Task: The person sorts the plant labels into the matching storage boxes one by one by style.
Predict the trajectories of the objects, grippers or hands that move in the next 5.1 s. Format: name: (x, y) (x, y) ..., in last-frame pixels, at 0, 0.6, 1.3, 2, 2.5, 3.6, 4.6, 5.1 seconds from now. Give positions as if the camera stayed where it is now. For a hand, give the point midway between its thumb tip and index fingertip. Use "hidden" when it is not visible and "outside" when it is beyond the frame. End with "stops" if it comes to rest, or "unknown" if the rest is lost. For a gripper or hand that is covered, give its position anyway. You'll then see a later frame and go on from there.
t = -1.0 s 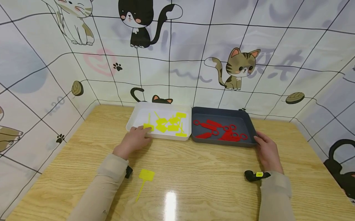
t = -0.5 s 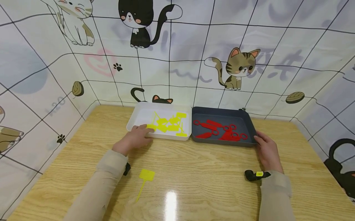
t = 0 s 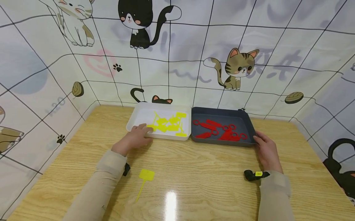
yellow T-shaped plant label: (146, 176) (146, 176) (147, 176) (147, 177) (146, 173) (143, 172) (143, 169) (148, 161)
left hand: (154, 135) (156, 143) (149, 175) (148, 176) (145, 172) (144, 174) (150, 171) (152, 161)

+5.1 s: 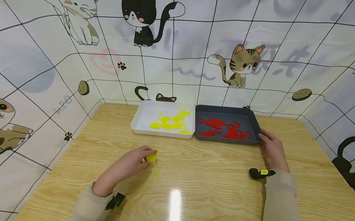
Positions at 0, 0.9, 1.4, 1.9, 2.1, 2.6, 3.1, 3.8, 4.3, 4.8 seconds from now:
yellow T-shaped plant label: (152, 158) (149, 162) (140, 150) (139, 132) (144, 122) (148, 117) (150, 118) (155, 118) stops
left hand: (156, 158) (155, 158) (147, 149) (140, 129) (142, 122) (148, 115) (151, 112) (157, 124) (157, 127) (157, 127)

